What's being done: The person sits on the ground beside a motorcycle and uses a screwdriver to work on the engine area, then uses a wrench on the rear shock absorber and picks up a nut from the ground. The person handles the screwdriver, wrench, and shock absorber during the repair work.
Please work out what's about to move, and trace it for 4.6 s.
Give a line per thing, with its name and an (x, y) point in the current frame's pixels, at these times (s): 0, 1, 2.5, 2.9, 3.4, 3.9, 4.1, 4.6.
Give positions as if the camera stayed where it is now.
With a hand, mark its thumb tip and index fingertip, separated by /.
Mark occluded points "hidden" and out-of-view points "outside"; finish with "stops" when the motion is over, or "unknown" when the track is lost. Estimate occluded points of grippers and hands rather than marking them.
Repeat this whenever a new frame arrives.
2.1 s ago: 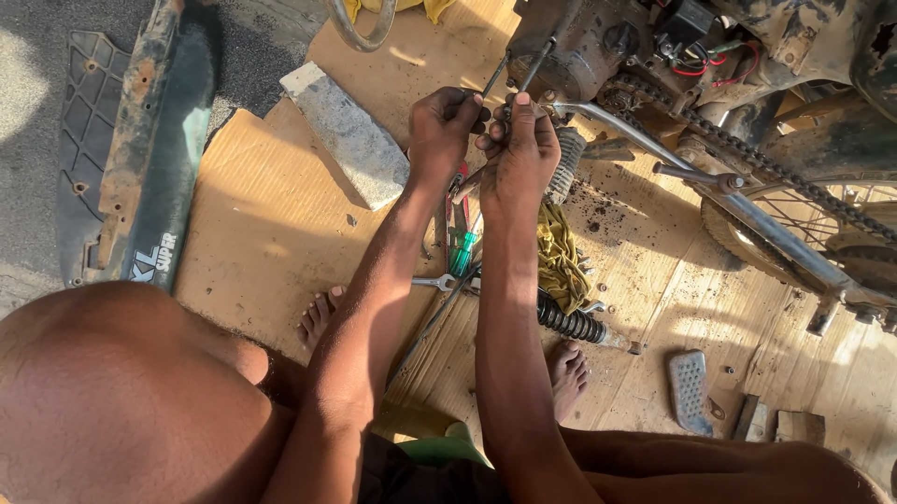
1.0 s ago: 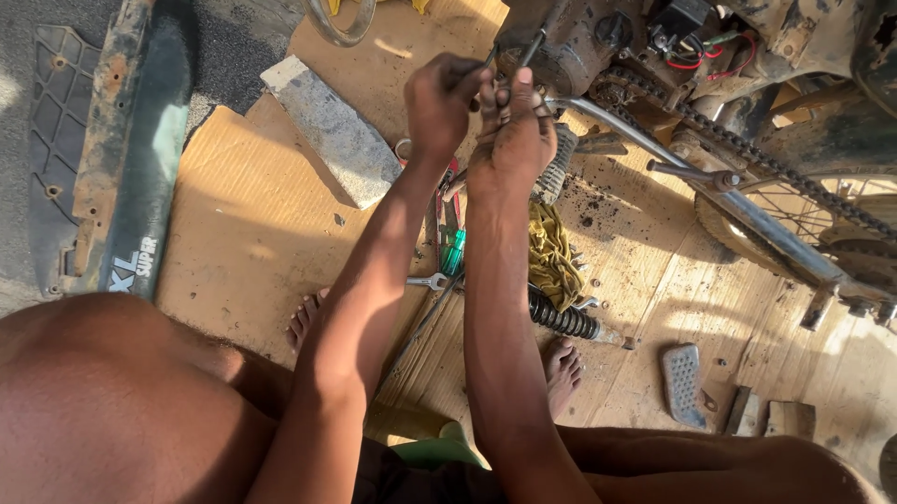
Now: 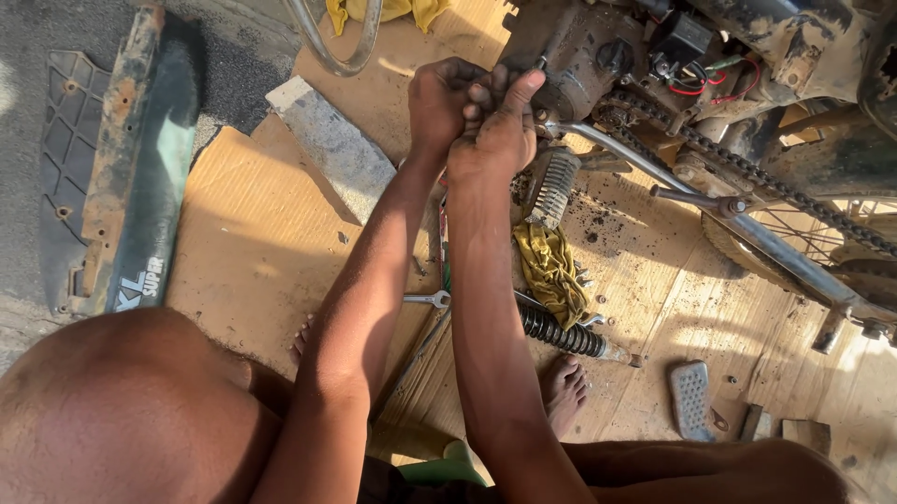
small dark metal tool: (462, 84) (460, 75) (475, 67) (481, 46) (468, 66) (471, 73) (474, 70) (481, 69)
left hand: (486, 71)/(481, 75) (481, 77)/(479, 70) (500, 67)/(486, 72) (503, 55)/(486, 48) (495, 69)/(490, 67) stops
right hand: (536, 72)/(509, 73) (542, 92)/(508, 66) (569, 68)/(570, 64) (534, 45)/(552, 45) (540, 46)/(561, 45) (524, 47)/(550, 57) (524, 53)/(547, 64) (525, 54)/(549, 73)

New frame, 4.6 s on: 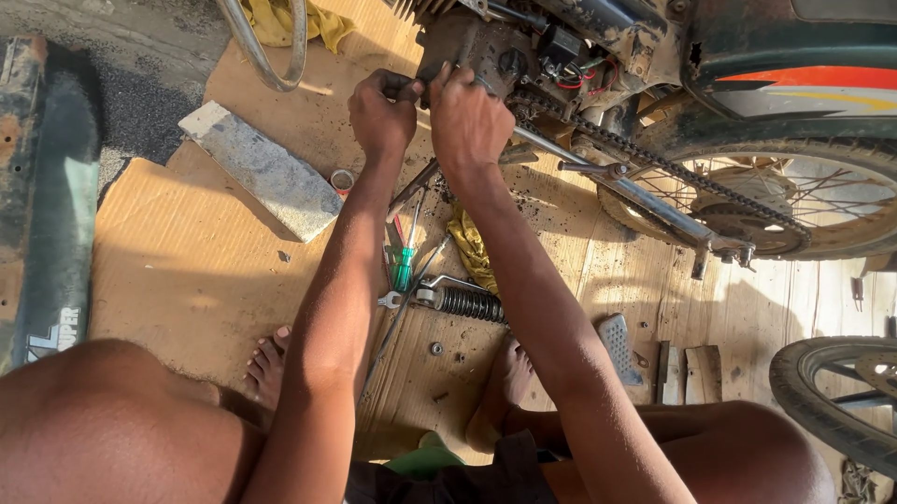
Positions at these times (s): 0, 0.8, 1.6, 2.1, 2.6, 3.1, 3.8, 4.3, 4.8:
left hand: (417, 85)/(407, 91) (421, 80)/(409, 89) (421, 78)/(410, 88) (421, 78)/(410, 89) (404, 92)/(400, 80) (414, 75)/(399, 80) (405, 85)/(405, 68) (414, 77)/(411, 81) (400, 73)/(408, 81)
right hand: (438, 73)/(461, 89) (439, 72)/(468, 83) (444, 67)/(469, 79) (452, 64)/(472, 77) (444, 65)/(468, 81) (443, 64)/(467, 75) (468, 57)/(477, 68) (459, 62)/(464, 85) (473, 55)/(467, 90)

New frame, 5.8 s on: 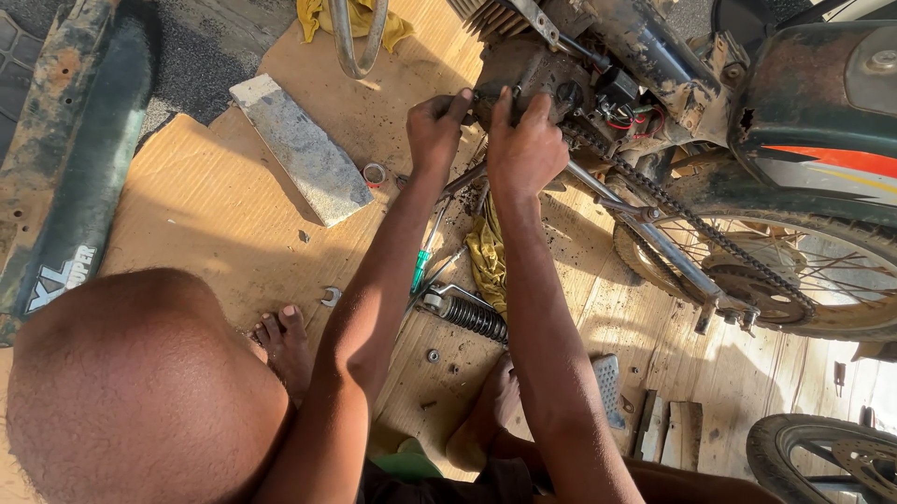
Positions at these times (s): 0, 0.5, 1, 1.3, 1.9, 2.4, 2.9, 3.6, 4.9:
small dark metal tool: (447, 105) (454, 99) (444, 102) (447, 99) (493, 101) (500, 94) (505, 88) (478, 87) (369, 252)
left hand: (467, 95)/(470, 104) (472, 94)/(470, 96) (470, 94)/(470, 101) (468, 96)/(467, 92) (509, 100)/(495, 93) (515, 91)/(500, 66) (516, 89)/(507, 73) (501, 92)/(488, 90) (384, 257)/(373, 239)
right hand: (508, 92)/(530, 104) (542, 88)/(542, 109) (555, 94)/(542, 122) (555, 92)/(543, 118) (561, 97)/(546, 115) (564, 91)/(548, 114) (565, 92)/(550, 114) (571, 101)/(554, 123) (445, 274)/(454, 274)

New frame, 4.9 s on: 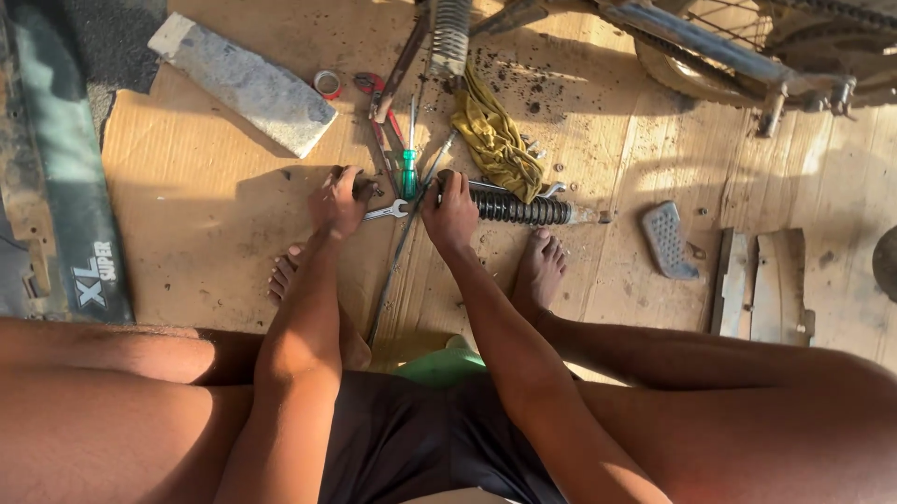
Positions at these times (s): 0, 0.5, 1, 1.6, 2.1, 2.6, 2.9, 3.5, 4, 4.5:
silver open-ended wrench: (378, 213) (378, 213) (382, 198) (380, 210) (400, 218) (378, 257) (380, 241) (275, 244) stops
black coil shock absorber: (513, 209) (513, 209) (513, 209) (513, 209) (513, 209) (513, 209) (513, 209) (491, 220) (480, 188) (483, 187)
small dark metal tool: (359, 185) (358, 189) hidden hidden hidden (366, 237) (368, 222) (340, 188) (359, 179) (323, 189)
left hand: (374, 186)/(358, 171) (369, 189)/(356, 183) (374, 205)/(364, 183) (362, 215)/(359, 203) (381, 219)/(387, 203) (363, 258)/(360, 238) (369, 245)/(363, 227) (355, 190)/(338, 187) (368, 177)/(348, 178) (332, 186)/(315, 189)
right hand: (434, 180)/(444, 177) (420, 195)/(429, 186) (421, 219)/(429, 194) (433, 225)/(438, 215) (428, 216)/(428, 206) (432, 211)/(435, 211) (443, 216)/(452, 220) (441, 212)/(465, 185) (472, 191)/(491, 164) (474, 200)/(497, 162)

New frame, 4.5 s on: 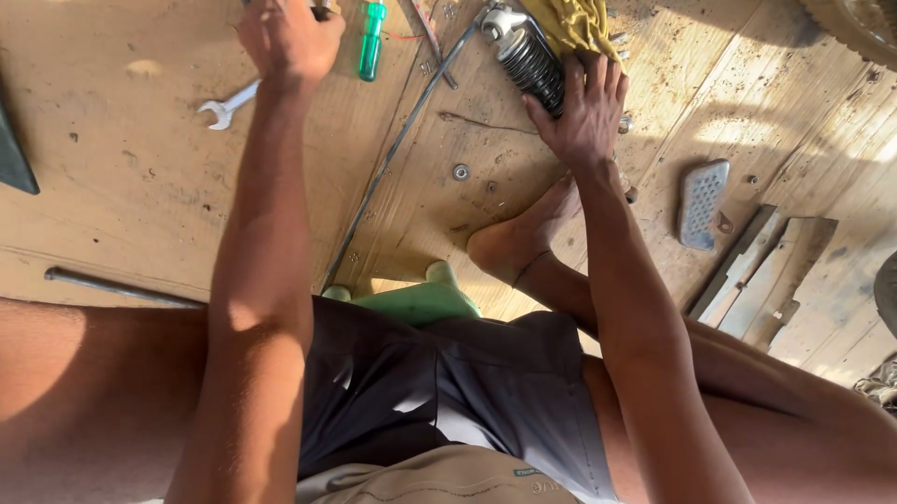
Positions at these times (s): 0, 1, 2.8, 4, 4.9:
black coil shock absorber: (541, 81) (580, 87) stops
greasy yellow rag: (572, 25) (597, 23) stops
small dark metal tool: (321, 13) (389, 24) (383, 33) (393, 26) (388, 32)
left hand: (334, 11)/(309, 8) (400, 17)/(380, 12) (395, 17)/(372, 18) (405, 12)/(384, 11) (397, 16)/(373, 9)
right hand: (523, 95)/(571, 49) (451, 235)/(454, 195) outside outside outside

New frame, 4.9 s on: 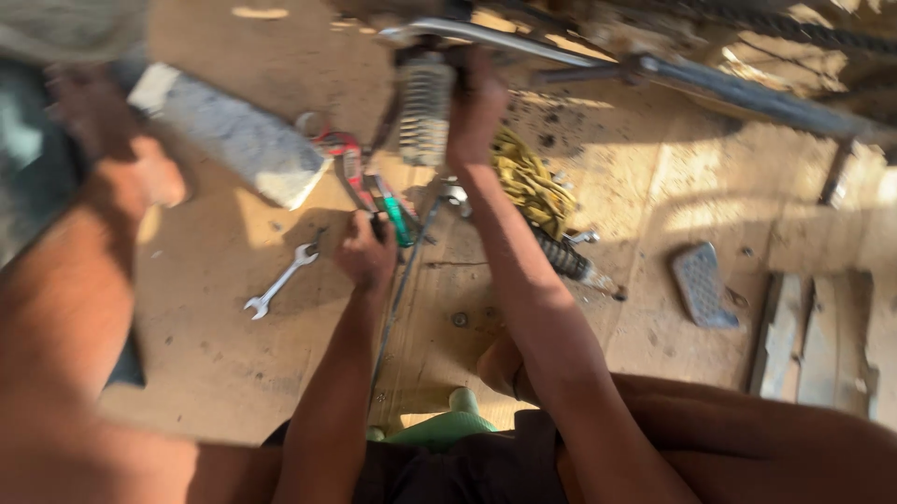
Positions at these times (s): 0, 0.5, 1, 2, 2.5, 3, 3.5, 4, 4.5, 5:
black coil shock absorber: (547, 248) (547, 248) (547, 248) (481, 248) (523, 248) (523, 248) (523, 248) (523, 248) (506, 278) (516, 274)
small dark metal tool: (378, 227) (372, 220) (379, 223) hidden hidden hidden hidden (353, 243) (408, 299) hidden
left hand: (383, 215)/(365, 215) (378, 211)/(363, 212) (384, 211)/(368, 213) (389, 216)/(370, 201) (371, 230)/(358, 216) (383, 245)/(372, 230) (355, 233)/(346, 220) (361, 251)/(350, 239) (425, 305)/(397, 301) (433, 301)/(419, 301)
right hand: (451, 63)/(447, 57) (459, 70)/(461, 65) (467, 74)/(460, 75) (458, 250)/(474, 222) (533, 227)/(558, 211) (575, 239)/(587, 218) (536, 218)/(559, 201) (555, 205)/(560, 191) (534, 291)/(547, 267) (551, 296)/(567, 274)

